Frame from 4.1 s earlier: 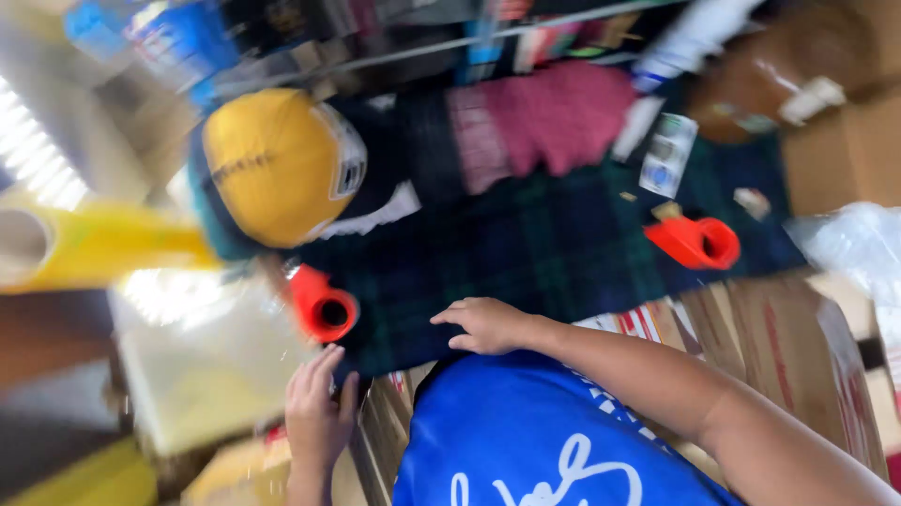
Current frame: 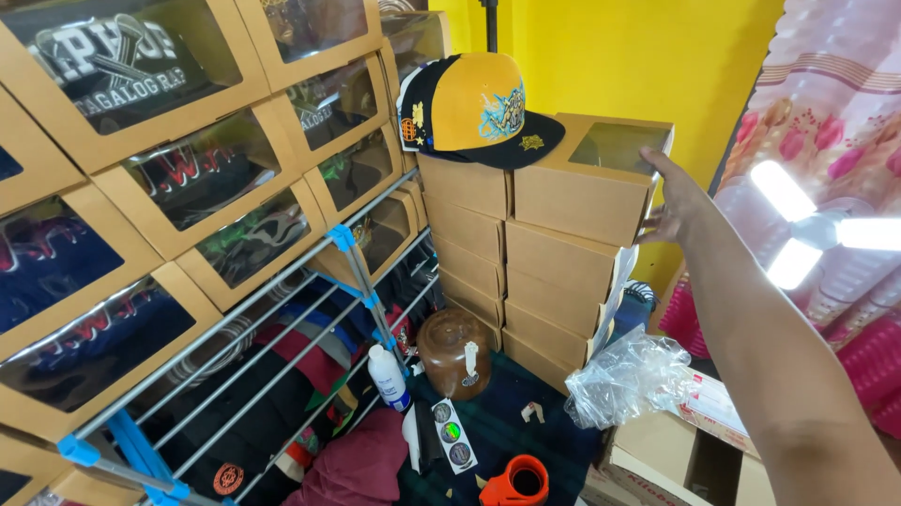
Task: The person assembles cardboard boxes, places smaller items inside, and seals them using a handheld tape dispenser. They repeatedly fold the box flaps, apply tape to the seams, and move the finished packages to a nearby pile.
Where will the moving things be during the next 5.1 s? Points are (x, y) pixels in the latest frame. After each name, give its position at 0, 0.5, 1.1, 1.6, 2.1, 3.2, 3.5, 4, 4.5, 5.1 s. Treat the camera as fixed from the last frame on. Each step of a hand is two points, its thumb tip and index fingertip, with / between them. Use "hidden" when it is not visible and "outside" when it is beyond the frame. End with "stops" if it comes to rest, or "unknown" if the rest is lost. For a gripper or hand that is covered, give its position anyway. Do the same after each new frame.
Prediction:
brown windowed cap box with black Pilipinas cap: (591, 176) (665, 173) outside outside outside outside outside outside stops
right hand: (640, 149)/(660, 175) (736, 157)/(735, 173) outside/(547, 470) outside outside outside outside outside outside outside

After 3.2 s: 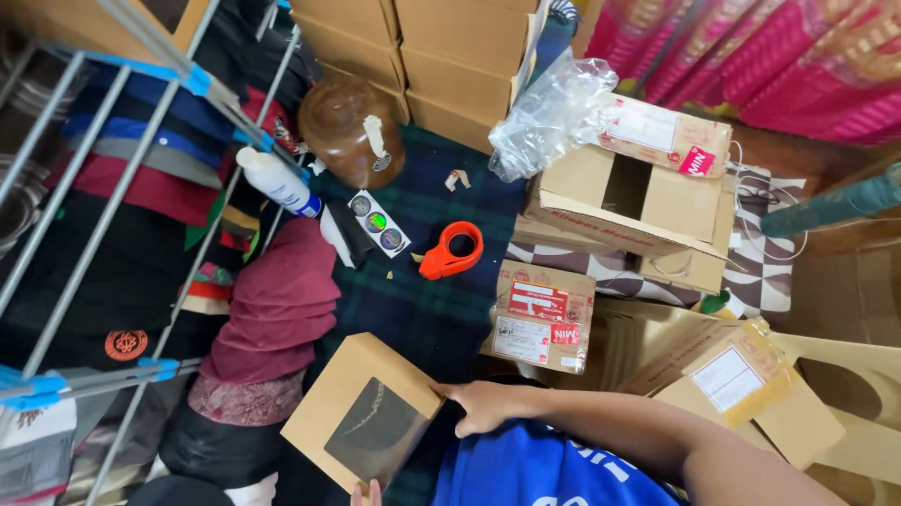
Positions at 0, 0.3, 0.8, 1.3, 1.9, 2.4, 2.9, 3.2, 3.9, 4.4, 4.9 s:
brown windowed cap box with black Pilipinas cap: (363, 415) (364, 410) (370, 396) (370, 396) (370, 396) (370, 396) hidden hidden hidden hidden hidden
cardboard shipping box with yellow tape and white label: (732, 394) (732, 394) (732, 394) (744, 427) (827, 434) (511, 294) (343, 411) (333, 437) (334, 440) (352, 411) (335, 444)
right hand: (457, 432)/(430, 382) (467, 423)/(447, 382) (533, 375)/(530, 350) (723, 460)/(760, 474) outside (615, 391)/(653, 342) (354, 331)/(352, 291) (342, 352)/(332, 286) (355, 423)/(323, 316) (456, 309)/(448, 292) (416, 360)/(416, 321)

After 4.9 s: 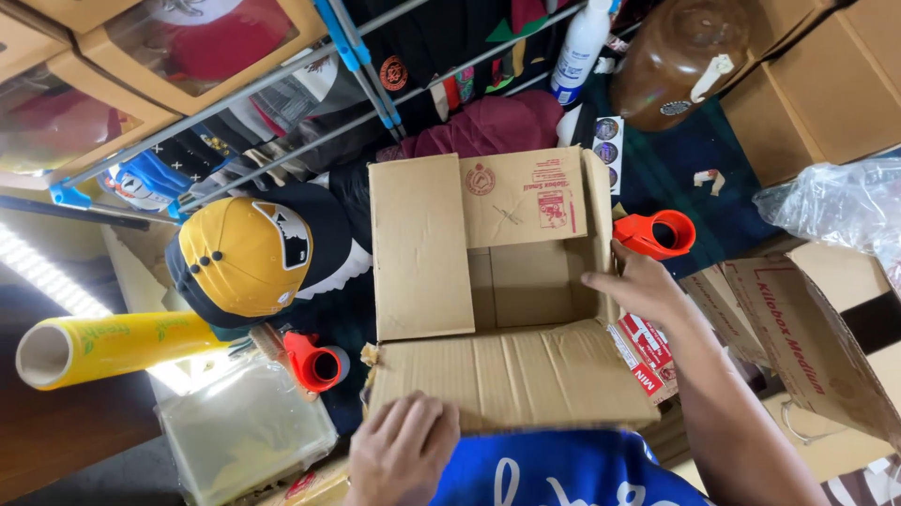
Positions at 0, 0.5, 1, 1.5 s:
cardboard shipping box with yellow tape and white label: (493, 274) (487, 253) (479, 275) (497, 272)
left hand: (446, 406)/(449, 410) (442, 368)/(459, 353) (419, 377)/(361, 349) (409, 380)/(394, 379)
right hand: (585, 276)/(598, 249) (601, 272)/(608, 277) (603, 285)/(606, 287) (570, 255)/(529, 177)

